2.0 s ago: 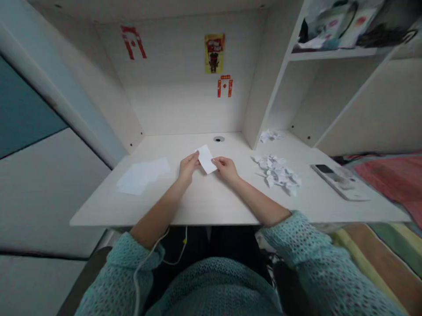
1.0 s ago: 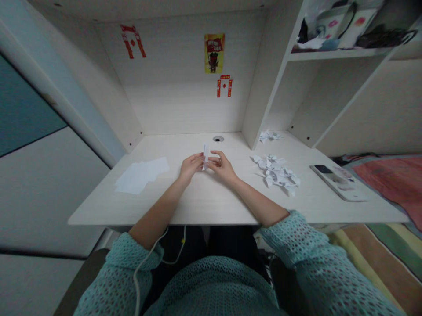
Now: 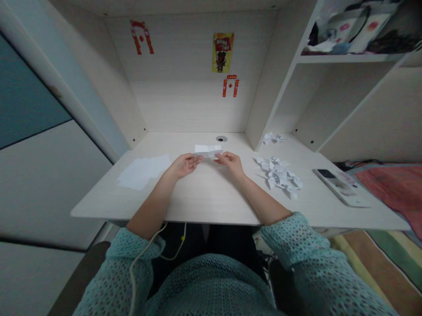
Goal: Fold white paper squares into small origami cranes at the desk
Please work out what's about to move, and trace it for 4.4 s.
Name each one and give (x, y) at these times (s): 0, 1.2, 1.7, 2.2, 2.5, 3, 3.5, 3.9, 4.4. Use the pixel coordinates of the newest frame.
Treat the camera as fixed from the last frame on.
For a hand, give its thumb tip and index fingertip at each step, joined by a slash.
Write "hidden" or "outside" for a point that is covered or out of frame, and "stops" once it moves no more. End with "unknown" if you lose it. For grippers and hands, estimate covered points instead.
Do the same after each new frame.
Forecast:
white paper square: (208, 153) (212, 160) (211, 157) (212, 154) (212, 158) (214, 160) (211, 154) (207, 155) (206, 155)
left hand: (195, 156)/(199, 157) (210, 158)/(209, 153) (207, 155)/(205, 151) (211, 158)/(209, 158) (212, 161)/(209, 164) (210, 162)/(207, 161) (210, 159)/(209, 163) (205, 156)/(205, 159) (199, 151)/(196, 159)
right hand: (218, 155)/(219, 159) (219, 154)/(222, 150) (210, 160)/(213, 167) (215, 158)/(214, 163) (224, 153)/(223, 155) (215, 158)/(217, 162) (214, 157)/(213, 160) (210, 158)/(208, 162) (208, 159)/(208, 165)

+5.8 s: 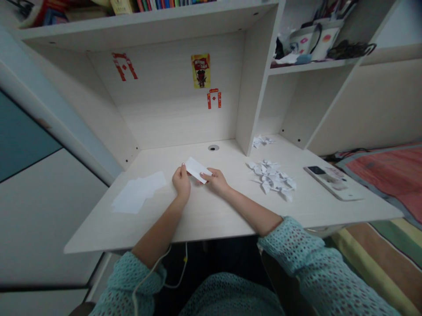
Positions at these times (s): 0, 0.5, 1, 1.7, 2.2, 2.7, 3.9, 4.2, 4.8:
white paper square: (198, 170) (196, 172) (200, 167) (202, 171) (203, 170) (209, 164) (199, 170) (205, 168) (206, 169)
left hand: (183, 166)/(188, 174) (174, 166)/(181, 173) (196, 169)/(197, 176) (198, 170)/(199, 170) (199, 172)/(200, 169) (194, 167)/(194, 164) (187, 169)/(191, 162) (192, 166)/(191, 162) (197, 172)/(199, 169)
right hand: (201, 173)/(200, 177) (201, 174)/(200, 177) (204, 170)/(204, 173) (203, 172)/(205, 173) (208, 168)/(210, 170) (219, 161)/(220, 161) (211, 167)/(210, 164) (214, 164)/(214, 157) (215, 164)/(214, 158)

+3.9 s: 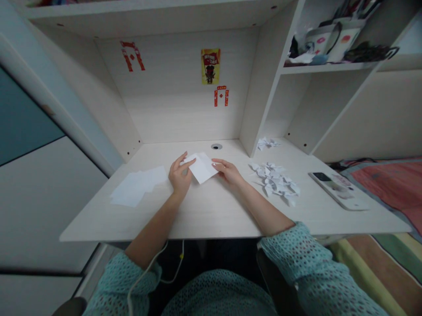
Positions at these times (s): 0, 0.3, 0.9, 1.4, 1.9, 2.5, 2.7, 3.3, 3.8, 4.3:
left hand: (189, 165)/(194, 158) (194, 162)/(193, 159) (199, 169)/(201, 166) (200, 168)/(201, 165) (202, 168)/(202, 165) (202, 170)/(202, 169) (203, 171)/(204, 171) (206, 173)/(207, 172) stops
right hand: (214, 164)/(212, 161) (218, 162)/(218, 155) (218, 162)/(217, 156) (216, 163)/(215, 160) (212, 167)/(213, 160) (209, 170)/(211, 162) (209, 170)/(212, 161) (211, 168)/(212, 159) (210, 167)/(210, 162) (210, 168)/(216, 160)

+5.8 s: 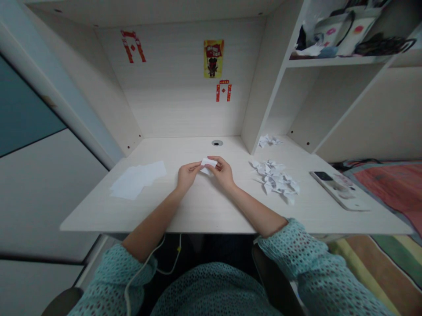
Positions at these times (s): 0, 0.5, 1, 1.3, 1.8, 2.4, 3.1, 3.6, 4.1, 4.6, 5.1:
white paper square: (208, 164) (209, 165) (208, 166) (206, 165) (205, 168) (201, 167) (202, 170) (204, 169) (201, 168) (207, 167) (205, 168)
left hand: (204, 166)/(204, 162) (203, 166)/(202, 165) (203, 166)/(203, 165) (203, 166)/(202, 164) (202, 164)/(202, 163) (197, 162)/(198, 161) (200, 162)/(201, 160) (200, 163)/(201, 162) (197, 161)/(199, 161) (205, 166)/(205, 164) (203, 165)/(203, 163)
right hand: (207, 165)/(208, 159) (208, 164)/(210, 155) (205, 166)/(206, 161) (205, 167)/(204, 160) (202, 171)/(201, 162) (202, 169)/(203, 163) (203, 168)/(202, 162) (199, 175)/(199, 162) (202, 171)/(201, 168) (210, 163)/(212, 161) (209, 163)/(207, 161)

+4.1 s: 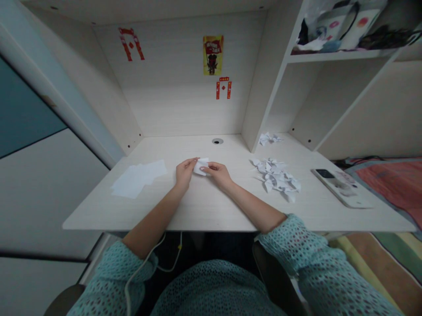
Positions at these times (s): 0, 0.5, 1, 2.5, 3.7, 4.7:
left hand: (197, 160)/(199, 159) (206, 164)/(205, 162) (204, 163)/(204, 161) (204, 162)/(203, 162) (206, 165)/(206, 167) (204, 163)/(204, 165)
right hand: (202, 169)/(202, 166) (211, 161)/(212, 160) (209, 161)/(208, 160) (208, 163)/(208, 166) (212, 158)/(211, 163) (206, 161)/(205, 164)

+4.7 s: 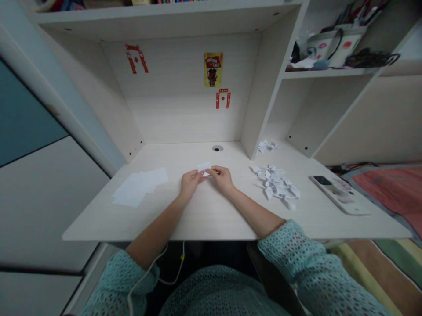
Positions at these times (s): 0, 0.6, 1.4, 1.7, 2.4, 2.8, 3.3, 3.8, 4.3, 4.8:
left hand: (206, 171)/(206, 173) (206, 177)/(205, 179) (198, 166)/(200, 170) (198, 167)/(199, 172) (201, 167)/(197, 160) (203, 169)/(199, 160) (200, 167)/(197, 160) (204, 169)/(199, 161) (207, 171)/(207, 166) (203, 169)/(202, 165)

